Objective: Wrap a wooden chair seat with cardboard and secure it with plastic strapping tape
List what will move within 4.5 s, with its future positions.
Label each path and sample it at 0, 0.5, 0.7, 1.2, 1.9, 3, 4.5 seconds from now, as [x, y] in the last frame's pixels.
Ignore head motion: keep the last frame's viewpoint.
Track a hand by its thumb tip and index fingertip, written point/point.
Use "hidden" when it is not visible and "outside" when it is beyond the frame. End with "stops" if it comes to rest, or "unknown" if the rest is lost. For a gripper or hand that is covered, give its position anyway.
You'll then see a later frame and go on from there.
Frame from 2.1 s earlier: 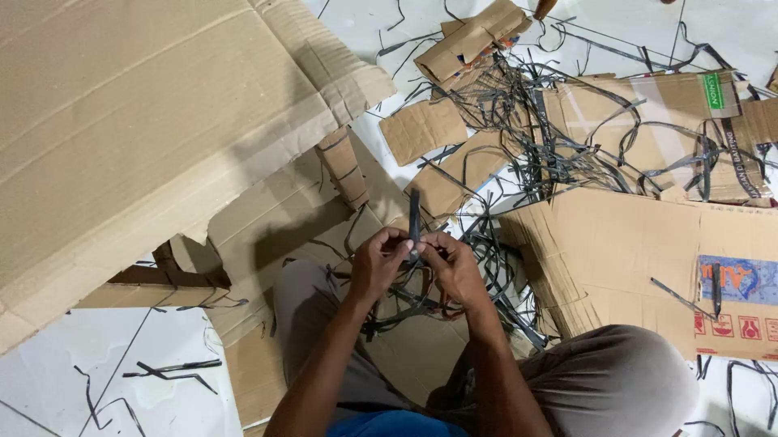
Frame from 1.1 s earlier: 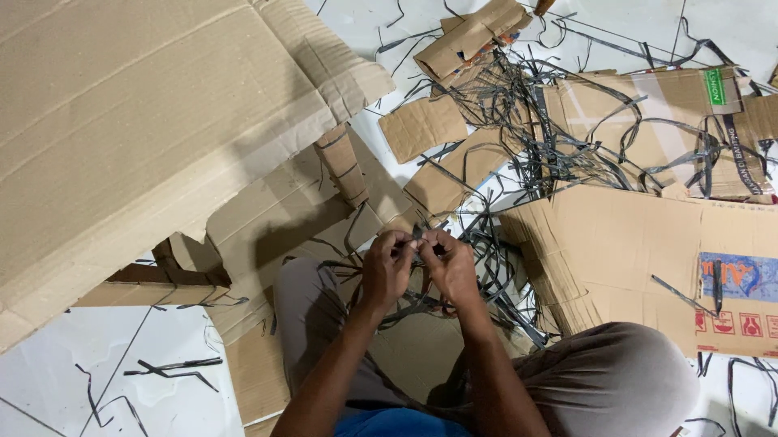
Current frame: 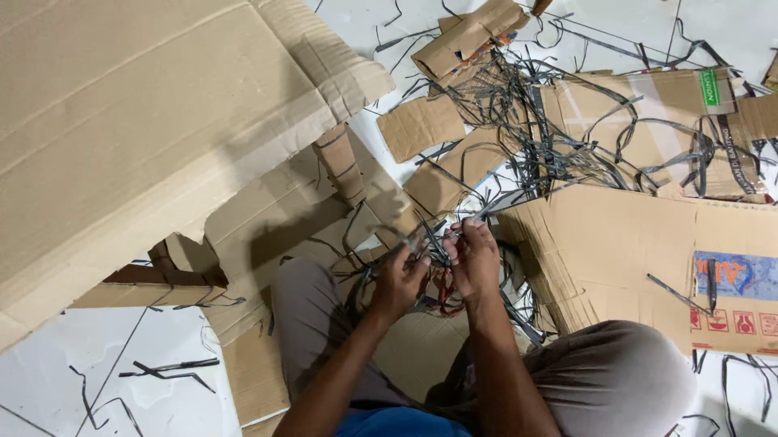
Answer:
long black plastic strap: [435, 246] [424, 241] [423, 244] [419, 259] [403, 252] [430, 247] [420, 251]
left hand: [432, 256]/[429, 257] [425, 255]/[421, 277] [424, 251]/[422, 275] [395, 240]/[416, 256] [361, 229]/[376, 235] [405, 228]/[421, 246] [324, 218]/[345, 219]
right hand: [468, 222]/[464, 225] [440, 232]/[438, 227] [432, 232]/[425, 231] [430, 240]/[430, 251] [425, 233]/[423, 248] [451, 225]/[437, 243] [467, 228]/[458, 236]

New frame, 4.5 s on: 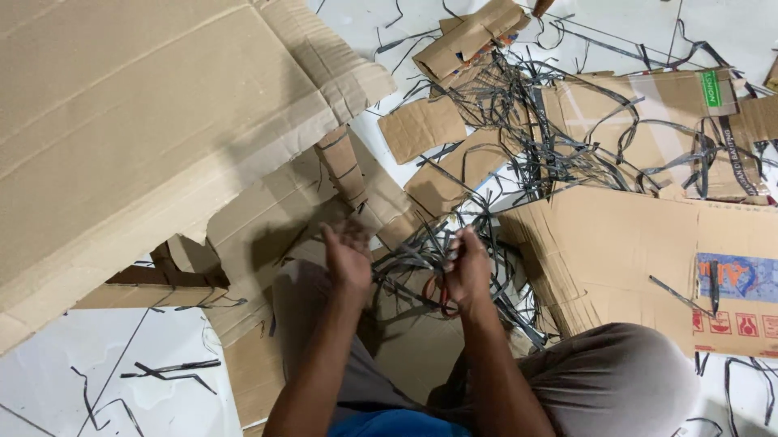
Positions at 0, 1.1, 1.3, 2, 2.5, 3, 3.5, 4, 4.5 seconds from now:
long black plastic strap: [419, 252] [389, 256] [393, 255] [427, 238] [419, 246] [417, 256] [391, 259] [423, 269] [434, 260]
left hand: [324, 219]/[345, 221] [364, 229]/[378, 224] [366, 230]/[380, 225] [423, 262]/[414, 245] [409, 256]/[419, 270] [361, 246]/[370, 246] [363, 235]/[372, 235] [360, 233]/[364, 250] [389, 258]/[400, 254]
right hand: [467, 229]/[457, 237] [394, 256]/[393, 257] [393, 258]/[401, 252] [460, 233]/[456, 239] [456, 229]/[449, 234] [497, 237]/[483, 236] [396, 288]/[396, 243] [489, 229]/[472, 243] [485, 234]/[462, 236]

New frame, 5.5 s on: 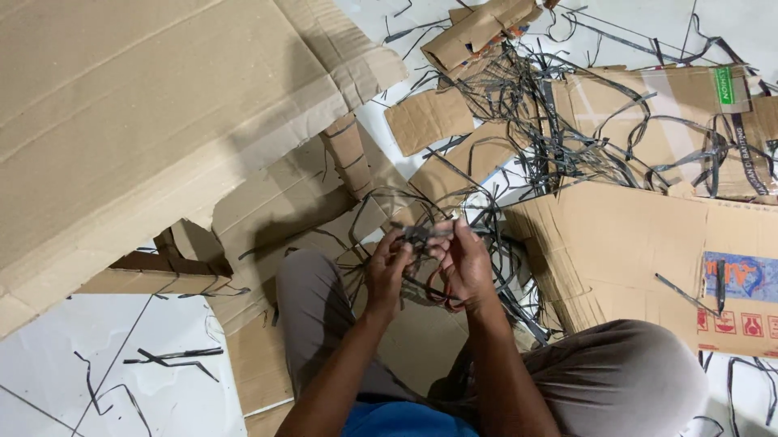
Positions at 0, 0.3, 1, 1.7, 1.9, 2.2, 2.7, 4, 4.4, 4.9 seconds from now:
long black plastic strap: [421, 235] [421, 233] [412, 239] [411, 246] [420, 255] [401, 255] [399, 260] [403, 254] [403, 258] [392, 260]
left hand: [404, 242]/[402, 233] [408, 231]/[415, 246] [391, 224]/[402, 244] [384, 226]/[391, 250] [369, 223]/[381, 242] [371, 215]/[388, 231] [355, 203]/[382, 205] [363, 225]/[389, 210] [388, 237]/[391, 237] [358, 223]/[369, 222]
right hand: [461, 220]/[437, 225] [476, 216]/[450, 223] [432, 227]/[423, 229] [432, 236]/[427, 238] [484, 225]/[478, 229] [414, 233]/[408, 239] [406, 249]/[406, 255] [416, 245]/[422, 248] [425, 249]/[417, 251] [402, 248]/[395, 255]

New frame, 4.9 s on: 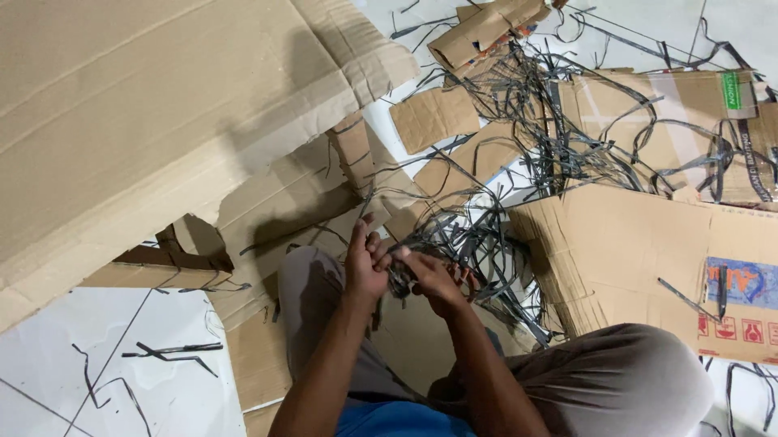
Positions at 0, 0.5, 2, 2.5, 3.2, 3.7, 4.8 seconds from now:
long black plastic strap: [394, 260] [397, 260] [370, 258] [327, 274] [156, 285] [80, 276] [178, 183]
left hand: [360, 221]/[371, 221] [362, 218]/[379, 215] [299, 229]/[303, 246] [335, 282]/[331, 293] [131, 302]/[129, 300] [87, 310]/[77, 307] [60, 230]/[18, 212]
right hand: [404, 248]/[397, 254] [427, 244]/[415, 252] [436, 251]/[440, 260] [331, 272]/[325, 273] [173, 265]/[169, 261] [100, 247]/[35, 199] [281, 129]/[227, 63]

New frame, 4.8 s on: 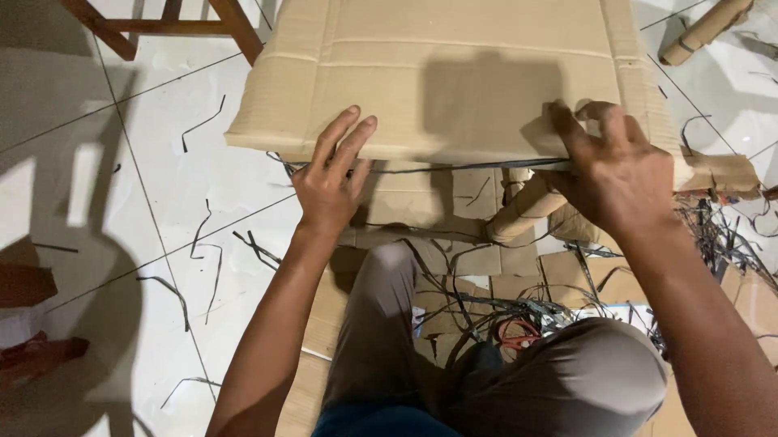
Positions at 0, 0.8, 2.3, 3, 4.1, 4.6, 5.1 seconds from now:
long black plastic strap: [456, 166] [406, 192] [293, 207] [233, 158] [234, 139] [171, 98] [305, 47]
left hand: [358, 146]/[371, 125] [323, 152]/[325, 134] [260, 231]/[260, 205] [193, 154]/[202, 147] [216, 24]/[212, 31] [167, 47]/[158, 49] [300, 61]/[301, 61]
right hand: [549, 174]/[553, 105] [507, 200]/[513, 170] [299, 162]/[270, 102] [305, 156]/[269, 104] [305, 140]/[275, 102] [308, 126]/[275, 101] [304, 127]/[291, 121]

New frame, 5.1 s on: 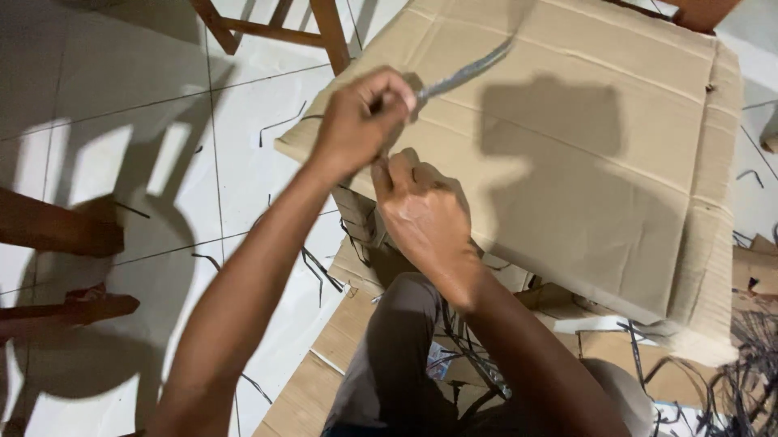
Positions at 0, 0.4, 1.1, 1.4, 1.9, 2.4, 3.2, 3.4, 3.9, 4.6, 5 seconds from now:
long black plastic strap: [419, 97] [395, 122] [382, 140] [388, 140] [423, 153] [477, 162] [529, 184] [531, 181] [526, 180] [534, 188] [526, 192]
left hand: [409, 107]/[412, 109] [395, 118]/[400, 124] [383, 137]/[387, 144] [384, 139]/[389, 142] [449, 149]/[453, 152] [495, 166]/[493, 176] [526, 176]/[525, 182] [585, 199]/[582, 203] [690, 230]/[680, 232] [748, 268]/[728, 267] [753, 272]/[756, 279]
right hand: [399, 170]/[388, 163] [392, 184]/[404, 182] [658, 360]/[654, 365] outside/[751, 337] [686, 233]/[693, 247] [663, 233]/[637, 235] [679, 232]/[683, 227] [689, 245]/[698, 254] [766, 300]/[753, 295] [776, 297]/[768, 295] [766, 291]/[743, 291]

